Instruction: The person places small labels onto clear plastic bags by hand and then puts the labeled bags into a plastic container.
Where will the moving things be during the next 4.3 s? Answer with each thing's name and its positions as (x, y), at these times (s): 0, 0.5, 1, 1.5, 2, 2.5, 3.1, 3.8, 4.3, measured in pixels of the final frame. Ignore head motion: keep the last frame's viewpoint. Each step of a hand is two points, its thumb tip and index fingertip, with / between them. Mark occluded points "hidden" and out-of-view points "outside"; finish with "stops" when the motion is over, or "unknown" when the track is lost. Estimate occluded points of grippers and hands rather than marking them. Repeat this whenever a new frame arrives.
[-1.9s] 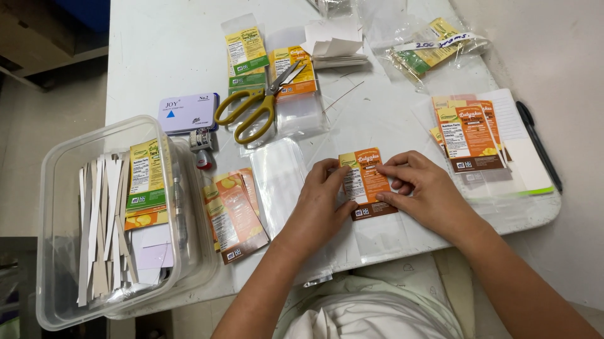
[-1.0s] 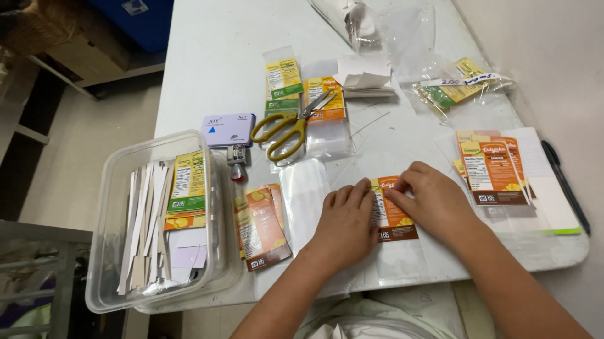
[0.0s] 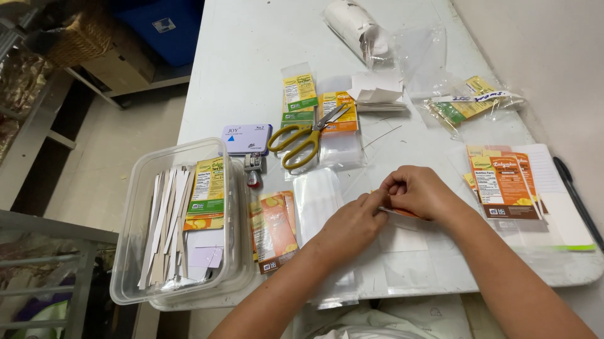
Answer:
orange and brown label: (406, 212) (388, 207) (397, 221) (587, 155) (508, 177) stops
clear plastic bag: (406, 235) (399, 231) (400, 236) (592, 186) (509, 194) stops
white backing paper: (389, 212) (420, 294) (371, 82) (375, 84) stops
orange and brown label: (276, 233) (276, 233) (276, 233) (276, 233) (261, 232) (255, 248) (249, 241) (406, 222) (387, 231)
clear plastic bag: hidden hidden hidden hidden (324, 235) (321, 237) (400, 224) (399, 214) (399, 214)
left hand: (371, 223)/(372, 222) (401, 268)/(402, 275) (349, 95)/(358, 89) (301, 205)/(295, 191) (298, 263)/(283, 234) (274, 269)/(282, 252) (273, 265)/(288, 239) (387, 246)/(381, 210) (379, 194)/(381, 187)
right hand: (386, 200)/(382, 197) (385, 230)/(374, 203) (393, 289)/(382, 250) (601, 219)/outside (416, 257)/(409, 223) (333, 309)/(327, 274) (439, 277)/(414, 255) (422, 203)/(410, 196) (389, 214)/(383, 215)

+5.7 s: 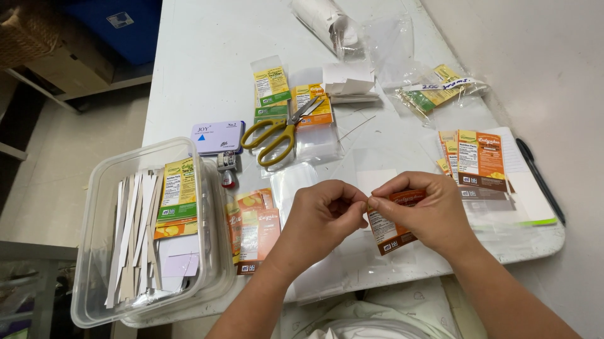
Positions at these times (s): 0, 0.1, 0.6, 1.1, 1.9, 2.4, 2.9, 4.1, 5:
orange and brown label: (396, 220) (396, 221) (396, 226) (397, 225) (402, 233) (402, 234) (400, 233) (363, 200) (384, 192)
white backing paper: hidden hidden hidden hidden hidden hidden hidden (356, 191) (386, 191)
left hand: (366, 206)/(366, 207) (367, 207)/(366, 209) (368, 209)/(368, 211) (359, 213)/(361, 212) (362, 218)/(369, 221) (364, 223)/(367, 224) (364, 222)/(366, 224) (374, 220)/(374, 223) (357, 200)/(362, 190)
right hand: (370, 206)/(374, 198) (372, 206)/(374, 198) (374, 208)/(376, 198) (373, 210)/(377, 206) (374, 216)/(377, 205) (374, 223)/(377, 211) (373, 221)/(377, 211) (384, 212)/(382, 192) (401, 211)/(391, 191)

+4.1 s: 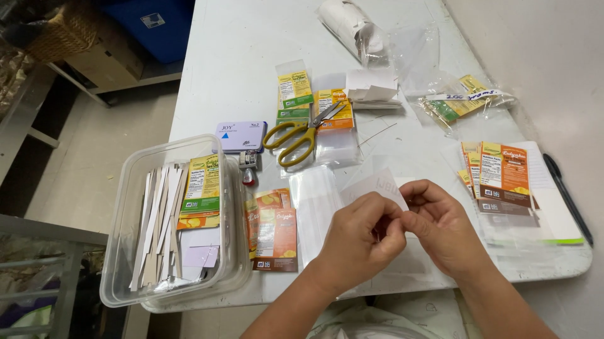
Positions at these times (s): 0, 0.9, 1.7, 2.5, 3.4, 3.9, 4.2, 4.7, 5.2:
orange and brown label: (382, 202) (404, 196) (405, 226) (404, 203) (404, 205) (405, 203) (404, 204) (402, 205) (403, 209)
white backing paper: (376, 193) (406, 195) (388, 209) hidden hidden hidden hidden hidden hidden
left hand: (393, 223)/(393, 225) (377, 202)/(383, 192) (391, 213)/(396, 215) (382, 217)/(386, 200) (384, 222)/(387, 203) (387, 220)/(386, 191) (388, 220)/(385, 191) (387, 220)/(385, 192) (386, 226)/(383, 202)
right hand: (402, 216)/(401, 196) (420, 216)/(410, 196) (410, 215)/(408, 209) (410, 215)/(413, 198) (413, 219)/(415, 202) (413, 218)/(414, 197) (413, 218)/(414, 195) (411, 204)/(412, 198) (388, 186)/(387, 181)

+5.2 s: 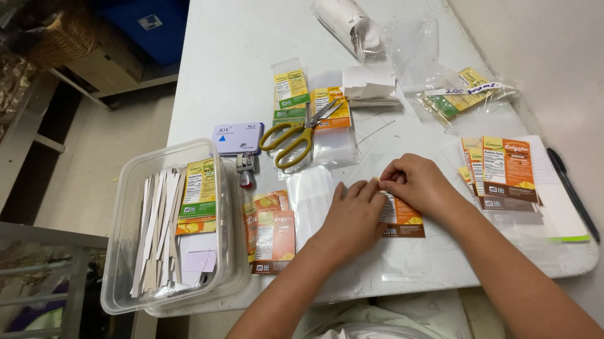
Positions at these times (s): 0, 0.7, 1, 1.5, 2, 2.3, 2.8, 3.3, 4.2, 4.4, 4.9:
orange and brown label: (400, 209) (405, 196) (400, 206) (401, 208) (400, 210) (398, 210) (535, 151) (501, 163) stops
clear plastic bag: (401, 222) (401, 222) (401, 221) (403, 226) (403, 226) (401, 227) (546, 175) (503, 181) stops
white backing paper: hidden (389, 197) (418, 309) (370, 63) (366, 79) stops
orange and brown label: (274, 241) (274, 241) (274, 241) (274, 241) (274, 241) (274, 241) (271, 246) (267, 238) (263, 230) stops
clear plastic bag: hidden hidden hidden hidden hidden hidden (323, 233) (323, 233) (319, 235) (319, 234) (414, 218)
left hand: (384, 226)/(382, 202) (380, 208)/(379, 207) (384, 297)/(396, 300) (348, 85)/(348, 78) (328, 167)/(326, 151) (279, 233)/(269, 208) (284, 238)/(273, 217) (299, 248)/(277, 219) (275, 258)/(278, 244) (274, 258)/(278, 243) (268, 259)/(275, 232)
right hand: (386, 185)/(386, 180) (387, 193)/(386, 184) (381, 187)/(383, 183) (385, 303)/(381, 227) (401, 273)/(382, 228) (419, 242)/(397, 214) (548, 199)/(542, 164) (348, 314)/(340, 262) (338, 293)/(326, 278) (345, 284)/(329, 275) (446, 271)/(427, 253)

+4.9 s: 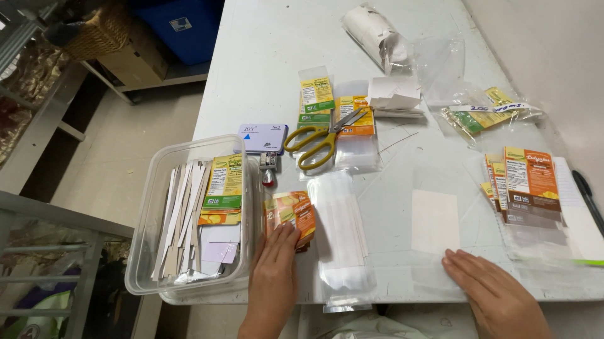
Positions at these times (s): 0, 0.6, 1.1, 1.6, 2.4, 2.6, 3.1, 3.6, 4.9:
orange and brown label: (293, 224) (446, 247) (448, 276) (455, 276) (445, 264) stops
left hand: (287, 257)/(296, 230) (444, 305)/(445, 268) (419, 245)/(420, 244) (419, 242)/(422, 244) (412, 236)/(416, 237) (417, 234)/(421, 237) (414, 234)/(420, 238) (419, 235)/(423, 234) (416, 233)/(415, 234)
right hand: (466, 284)/(447, 264) (441, 235)/(429, 228) (426, 244)/(428, 240) (428, 246)/(429, 242) (424, 237)/(424, 231) (428, 236)/(429, 233) (427, 237)/(428, 231) (428, 236)/(431, 231) (432, 238)/(429, 232)

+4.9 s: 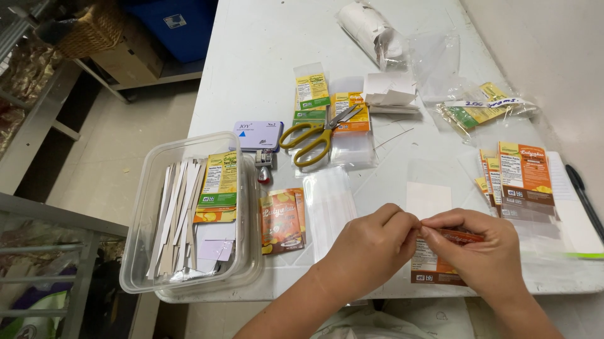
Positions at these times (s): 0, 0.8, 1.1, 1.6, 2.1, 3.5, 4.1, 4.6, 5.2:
left hand: (411, 228)/(409, 229) (412, 233)/(416, 232) (412, 235)/(420, 241) (407, 229)/(415, 236) (401, 224)/(405, 226) (401, 231)/(407, 235) (402, 232)/(404, 231) stops
right hand: (426, 233)/(424, 227) (425, 235)/(428, 231) (428, 238)/(427, 234) (420, 233)/(422, 229) (409, 227)/(411, 220) (409, 228)/(414, 227) (415, 231)/(415, 226) (417, 230)/(417, 226) (410, 227)/(411, 219)

